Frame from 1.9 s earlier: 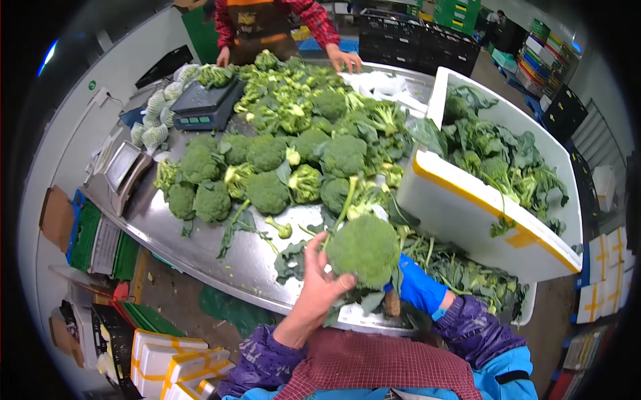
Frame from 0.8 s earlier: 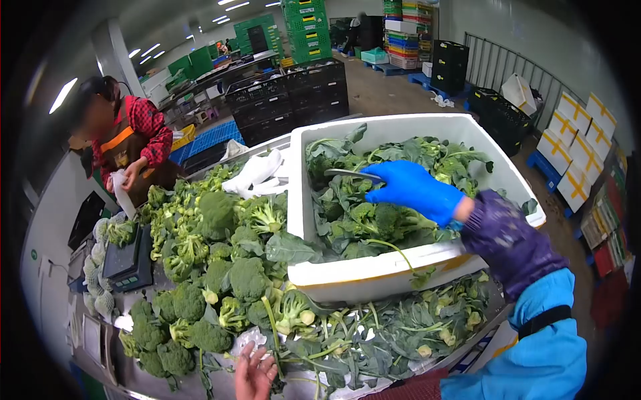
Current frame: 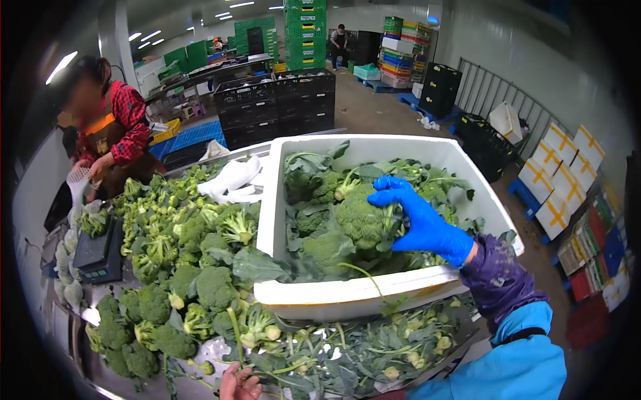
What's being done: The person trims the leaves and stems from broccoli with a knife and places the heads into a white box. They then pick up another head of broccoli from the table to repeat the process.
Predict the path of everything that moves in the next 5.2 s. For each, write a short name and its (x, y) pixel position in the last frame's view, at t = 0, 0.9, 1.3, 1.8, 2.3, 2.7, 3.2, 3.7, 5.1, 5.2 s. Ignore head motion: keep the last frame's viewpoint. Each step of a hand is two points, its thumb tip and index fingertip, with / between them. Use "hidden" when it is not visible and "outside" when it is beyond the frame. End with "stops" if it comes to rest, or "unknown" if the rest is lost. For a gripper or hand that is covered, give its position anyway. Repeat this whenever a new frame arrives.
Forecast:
curved knife with wooden handle: hidden hidden (333, 355) (302, 366) (317, 381) (302, 357) (291, 337) (270, 392) (323, 360) (331, 363)
leafy broccoli head: (368, 215) (312, 343) (267, 369) (261, 387) (266, 394) (247, 396) (261, 396) (245, 395) (220, 373) (182, 347)
left hand: (233, 378)/(237, 367) (290, 361)/(279, 332) (251, 384)/(239, 362) outside/(247, 379) outside/(247, 376) outside/(245, 387) outside/(257, 391) outside/(224, 384) (216, 388)/(200, 367) (181, 372)/(183, 353)
right hand: (390, 242)/(374, 198) (359, 357)/(337, 330) (328, 385)/(316, 363) (282, 395)/(278, 369) outside/(282, 392) (316, 374)/(304, 359) (312, 347)/(294, 338) outside/(274, 394) (337, 366)/(340, 356) (340, 371)/(340, 360)

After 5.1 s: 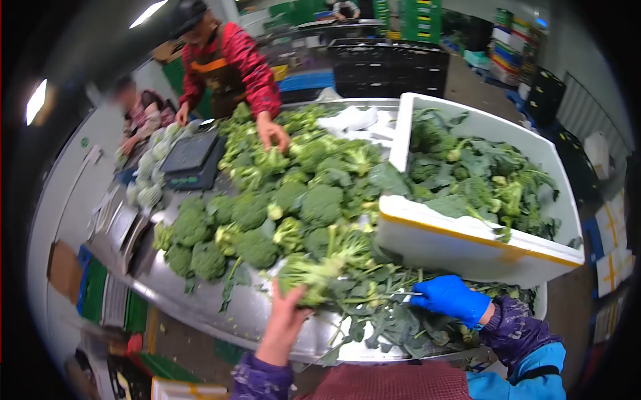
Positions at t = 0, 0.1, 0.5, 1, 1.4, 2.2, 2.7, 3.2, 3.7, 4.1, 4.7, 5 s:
curved knife with wooden handle: (403, 294) (412, 296) (484, 174) (486, 175) (547, 174) (526, 146) (508, 126) (365, 249) (382, 282) (350, 373) (396, 265) (392, 277)
leafy broccoli head: (309, 277) (282, 243) hidden hidden hidden hidden hidden hidden hidden hidden hidden hidden
broccoli head with a flat leaf: hidden hidden (490, 184) (484, 191) (541, 193) hidden hidden hidden hidden hidden hidden hidden
large leafy broccoli head: hidden hidden hidden (474, 164) (474, 164) (469, 166) (492, 138) (335, 267) (341, 295) (337, 304) (342, 322) (340, 311)
left hand: (301, 289)/(288, 269) (272, 265)/(277, 251) (305, 273)/(297, 261) (322, 282)/(317, 274) (334, 277)/(329, 270) (327, 286)/(322, 281) (345, 281)/(341, 273) (301, 284)/(319, 262) (300, 311)/(320, 298) (322, 322)/(325, 303) (341, 344)/(333, 316) (339, 334)/(329, 308)
right hand: (414, 302)/(418, 296) (418, 305)/(419, 298) (487, 204)/(480, 186) (492, 206)/(488, 174) (545, 197)/(546, 171) (475, 178)/(472, 148) (504, 156)/(507, 112) (356, 287)/(354, 225) (351, 299)/(352, 280) (354, 343)/(332, 332) (401, 280)/(399, 271) (355, 328)/(355, 300)

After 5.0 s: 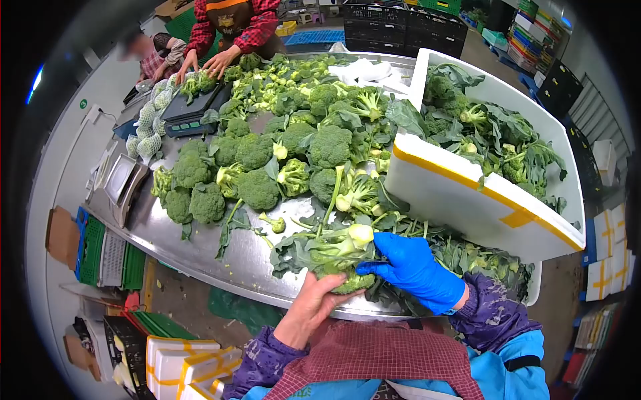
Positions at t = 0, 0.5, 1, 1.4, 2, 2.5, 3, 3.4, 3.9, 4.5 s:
curved knife with wooden handle: (401, 222) (391, 243) (378, 266) (380, 265) (388, 244) (388, 244) (404, 243) (434, 185) (456, 131) (461, 157)
large leafy broccoli head: (340, 260) (329, 261) (332, 262) (336, 264) (329, 259) (337, 273) (273, 201) (278, 163) stops
left hand: (344, 278)/(334, 251) (329, 279)/(322, 249) (331, 279)/(318, 248) (335, 281)/(327, 251) (336, 275)/(324, 247) (335, 275)/(323, 245) (272, 204)/(279, 192) (294, 200)/(292, 192) (307, 219)/(301, 214) (319, 217)/(310, 215)
right hand: (362, 271)/(363, 239) (407, 286)/(404, 277) (400, 247)/(390, 232) (405, 244)/(397, 231) (409, 234)/(410, 231) (406, 232)/(405, 231) (414, 249)/(419, 246) (491, 161)/(481, 159) (468, 147)/(465, 140) (471, 157)/(466, 141)

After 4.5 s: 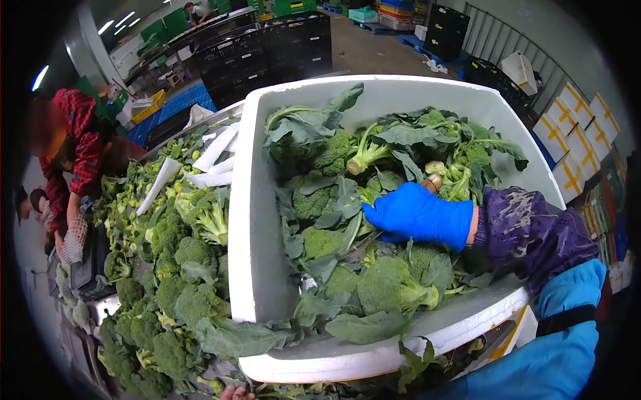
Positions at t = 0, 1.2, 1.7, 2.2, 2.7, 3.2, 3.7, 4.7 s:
curved knife with wooden handle: (370, 239) outside outside outside outside outside (281, 388) outside
broccoli head with long leaf stalk: (379, 212) (282, 385) outside outside outside outside outside outside
left hand: (238, 396)/(232, 385) outside outside outside outside outside outside outside
right hand: (384, 231)/(368, 209) outside outside outside outside outside/(309, 396) (289, 399)/(298, 391) outside

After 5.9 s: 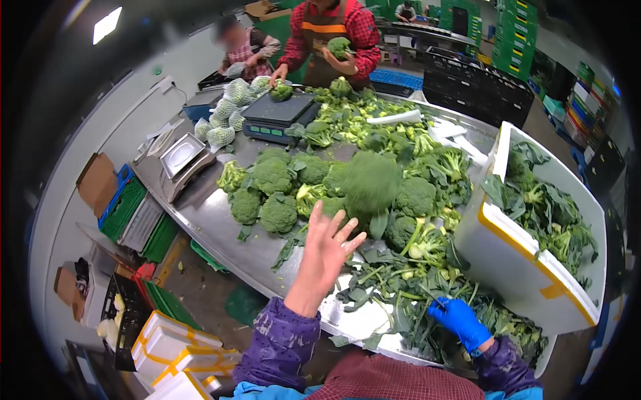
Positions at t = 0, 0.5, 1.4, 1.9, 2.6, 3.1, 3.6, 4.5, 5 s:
curved knife with wooden handle: (434, 298) (387, 309) hidden hidden hidden hidden hidden hidden hidden
broccoli head with long leaf stalk: (372, 183) (379, 144) hidden hidden hidden hidden hidden hidden hidden
pile of trimmed broccoli leaves: (436, 300) (450, 303) (486, 334) (508, 336) (520, 328) (523, 324) (521, 334) (523, 333) (529, 329)
broccoli piece with pale stalks: (426, 243) (426, 243) (450, 292) (467, 334) (474, 329) (478, 326) (473, 323) (474, 322) (475, 318)
left hand: (329, 223)/(329, 208) (308, 305)/(302, 293) (380, 298)/(376, 286) (477, 314)/(475, 298) (553, 290)/(544, 293) (467, 306)/(466, 298) (376, 340)/(377, 331) (379, 345)/(379, 338) (392, 341)/(393, 334)
right hand: (429, 311)/(434, 308) (390, 327)/(392, 304) (431, 336)/(436, 326) (474, 363)/(479, 353) (498, 353)/(495, 341) (506, 357)/(507, 345) (475, 341)/(494, 303) (467, 342)/(477, 306) (477, 323)/(488, 298)

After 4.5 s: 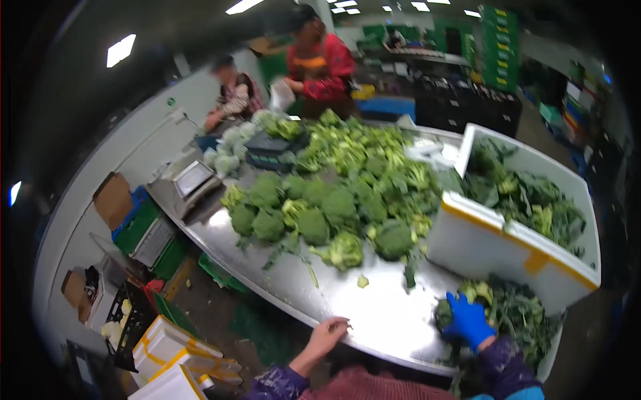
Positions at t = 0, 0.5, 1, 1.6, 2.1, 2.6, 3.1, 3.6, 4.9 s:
curved knife with wooden handle: hidden hidden hidden hidden hidden hidden (292, 316) (290, 236) (211, 241)
pile of trimmed broccoli leaves: (506, 320) (507, 311) (505, 315) (547, 338) (541, 343) hidden hidden hidden hidden
left hand: (346, 326)/(349, 321) (360, 323)/(362, 318) (344, 322)/(347, 316) (375, 321)/(375, 317) (380, 326)/(380, 324) (346, 335)/(347, 331) (230, 341)/(233, 336) (194, 324)/(196, 319) (167, 234)/(171, 235)
right hand: (444, 333)/(451, 296) (444, 306)/(456, 283) (435, 302)/(446, 268) (525, 345)/(531, 332) (544, 357)/(544, 359) (490, 326)/(490, 324) (287, 318)/(284, 320) (281, 234)/(283, 232) (207, 246)/(213, 245)

